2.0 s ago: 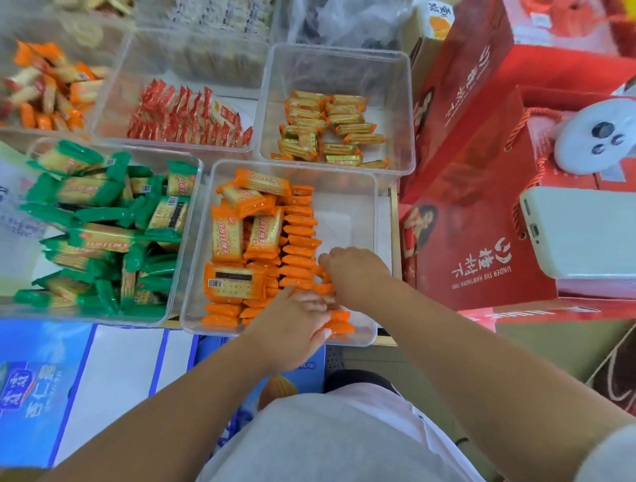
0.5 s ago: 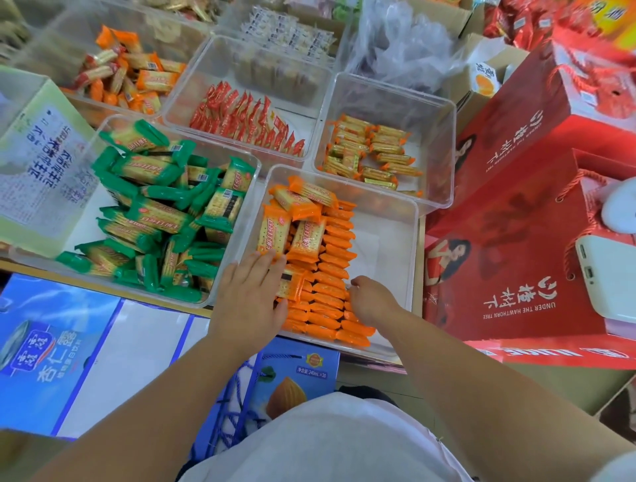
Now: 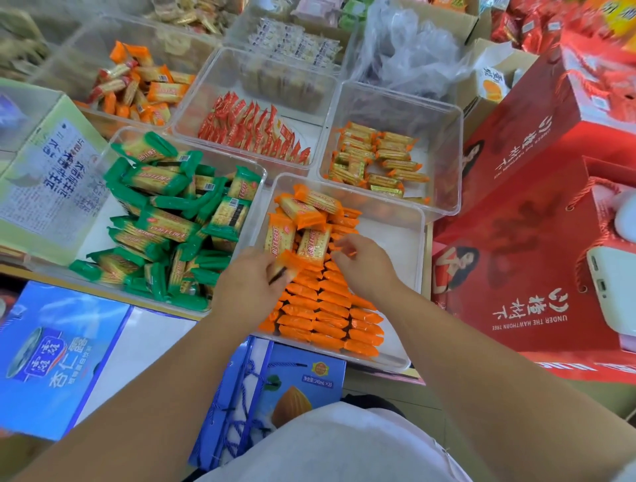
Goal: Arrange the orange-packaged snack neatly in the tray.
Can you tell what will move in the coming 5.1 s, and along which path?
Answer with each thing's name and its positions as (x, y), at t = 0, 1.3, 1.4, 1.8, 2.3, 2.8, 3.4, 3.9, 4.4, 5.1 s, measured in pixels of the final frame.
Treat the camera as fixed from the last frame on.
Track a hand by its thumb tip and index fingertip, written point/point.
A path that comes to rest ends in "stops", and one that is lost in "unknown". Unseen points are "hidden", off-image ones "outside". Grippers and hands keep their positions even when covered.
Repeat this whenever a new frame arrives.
stack of orange cracker packets: (288, 258) (306, 279) (307, 279) (334, 261) (374, 255) (363, 273) (364, 291) stops
left hand: (289, 274)/(270, 281) (306, 261)/(309, 257) (307, 261)/(307, 255) (342, 294)/(333, 257) (295, 308)/(278, 266) (291, 310)/(277, 281) (291, 311)/(278, 282) (297, 302)/(280, 264) (306, 213)/(293, 197) (286, 212)/(282, 204)
right hand: (334, 249)/(334, 241) (305, 258)/(303, 260) (307, 262)/(305, 261) (326, 283)/(330, 234) (376, 274)/(382, 245) (353, 276)/(356, 261) (352, 267)/(358, 253) (341, 258)/(366, 257) (321, 209)/(322, 201) (304, 213)/(314, 231)

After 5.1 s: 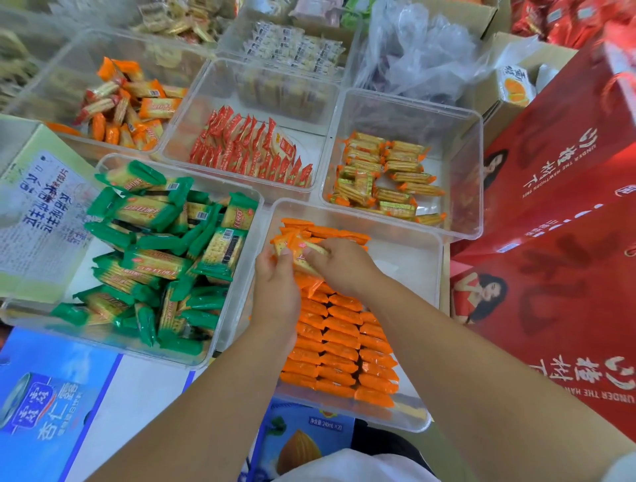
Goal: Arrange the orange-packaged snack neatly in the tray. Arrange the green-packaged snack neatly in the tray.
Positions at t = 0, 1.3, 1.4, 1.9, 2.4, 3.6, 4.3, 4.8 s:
stack of orange cracker packets: (301, 250) (351, 303) (362, 291) (381, 289) stops
left hand: (284, 248)/(280, 237) (328, 298)/(359, 296) (336, 294)/(346, 285) (276, 346)/(250, 299) (276, 347)/(256, 306) (232, 358)/(215, 316) (164, 396)/(157, 342) (40, 360)/(63, 311)
right hand: (305, 246)/(317, 263) (336, 330)/(370, 283) (352, 311)/(374, 276) (381, 296)/(390, 254) (371, 280)/(364, 273) (310, 369)/(329, 335) (205, 425)/(220, 373) (110, 387)/(146, 354)

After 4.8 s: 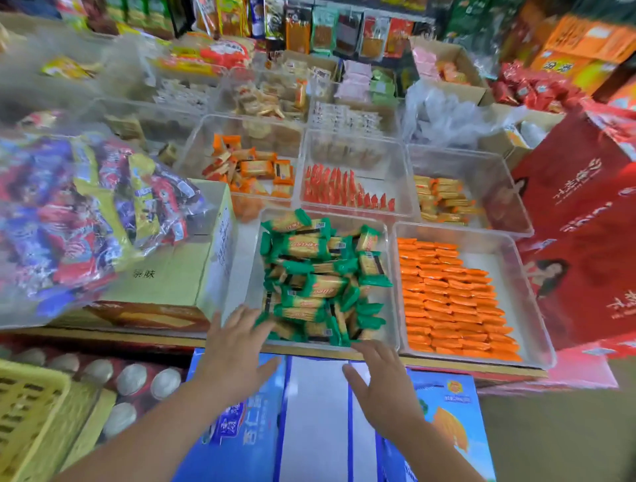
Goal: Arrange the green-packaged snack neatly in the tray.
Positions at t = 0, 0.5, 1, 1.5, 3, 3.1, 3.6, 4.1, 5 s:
left hand: (280, 355)/(274, 320) (254, 369)/(256, 335) (259, 364)/(262, 338) (260, 364)/(260, 345) (259, 357)/(261, 341) (260, 359)/(263, 341) (274, 354)/(261, 322) (270, 350)/(259, 326) (265, 360)/(255, 338)
right hand: (346, 363)/(351, 341) (279, 323)/(282, 336) (298, 319)/(306, 296) (278, 310)/(279, 314) (282, 322)/(267, 302) (281, 320)/(269, 308) (291, 326)/(271, 316) (302, 294)/(292, 280) (278, 303)/(265, 293)

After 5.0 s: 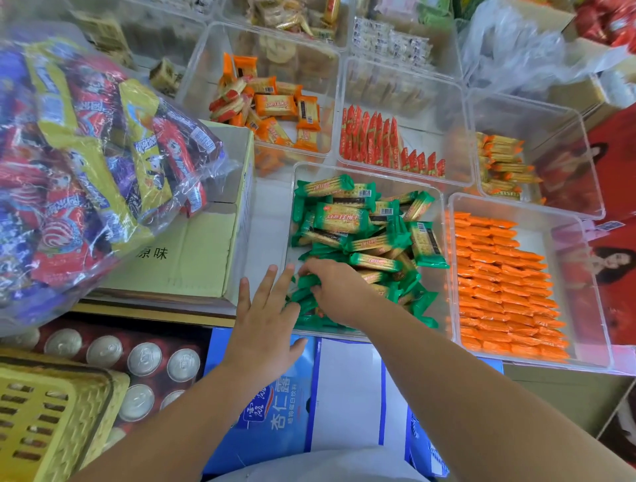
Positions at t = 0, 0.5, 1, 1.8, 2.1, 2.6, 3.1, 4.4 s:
green cracker packet: (374, 262) (374, 262) (351, 277) (314, 251) (303, 255) (318, 258) hidden hidden
green cracker packet: (342, 219) (342, 219) (342, 219) (342, 219) (342, 219) (342, 219) (342, 219) (313, 214)
left hand: (299, 347)/(288, 322) (317, 347)/(296, 272) (314, 330)/(303, 285) (311, 328)/(302, 280) (307, 334)/(303, 288) (341, 321)/(307, 257) (340, 317)/(304, 270) (329, 310)/(305, 262)
right hand: (315, 284)/(299, 272) (309, 302)/(300, 280) (341, 300)/(353, 256) (313, 269)/(314, 242) (310, 272)/(304, 250) (320, 270)/(311, 257) (335, 281)/(319, 254) (325, 245)/(304, 218)

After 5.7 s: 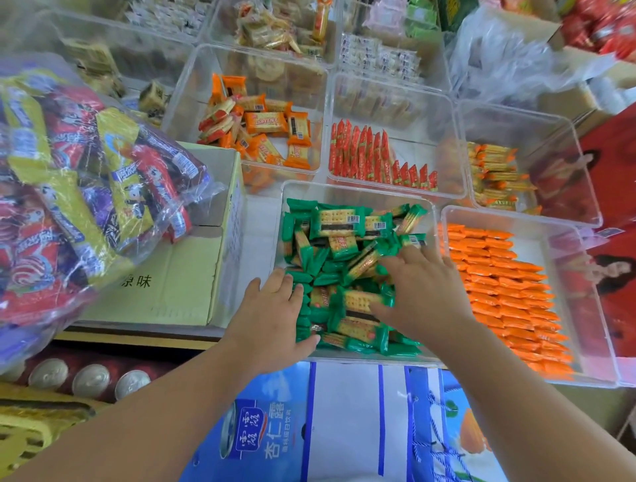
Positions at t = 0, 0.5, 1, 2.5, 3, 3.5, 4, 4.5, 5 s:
green cracker packet: (305, 208) (305, 208) (305, 208) (305, 208) (317, 203) (322, 205) (322, 205) (306, 224) (306, 223)
left hand: (318, 333)/(297, 282) (317, 332)/(296, 282) (317, 333)/(298, 283) (317, 331)/(294, 287) (317, 332)/(295, 288) (317, 332)/(294, 289) (316, 333)/(294, 289) (320, 332)/(302, 278) (327, 307)/(305, 253)
right hand: (370, 302)/(381, 264) (296, 253)/(317, 256) (319, 265)/(306, 249) (283, 265)/(289, 250) (313, 247)/(286, 232) (316, 240)/(293, 235) (291, 246)/(287, 234) (313, 257)/(307, 240) (316, 227)/(325, 216)

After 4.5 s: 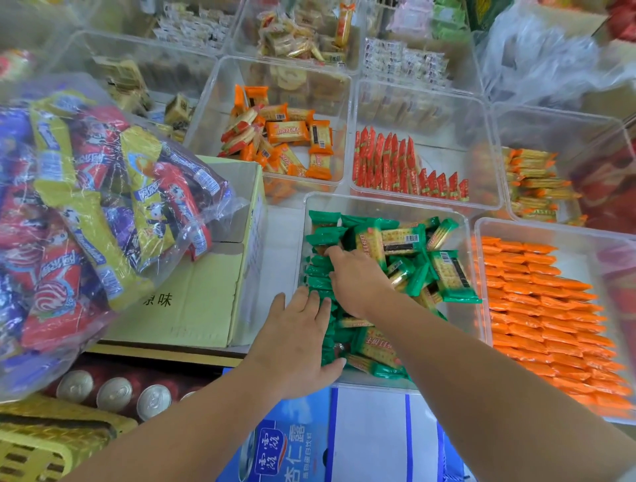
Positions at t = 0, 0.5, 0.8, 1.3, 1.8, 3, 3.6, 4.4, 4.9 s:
left hand: (344, 355)/(324, 295) (350, 327)/(327, 268) (345, 328)/(323, 271) (341, 290)/(325, 241) (343, 279)/(323, 238) (330, 267)/(312, 216) (325, 265)/(303, 205) (331, 269)/(329, 245) (335, 271)/(330, 246)
right hand: (335, 272)/(329, 254) (339, 241)/(347, 229) (322, 231)/(343, 222) (331, 244)/(340, 220) (356, 261)/(385, 250) (325, 216)/(336, 225) (326, 214)/(337, 223) (320, 221)/(341, 233) (378, 278)/(383, 268)

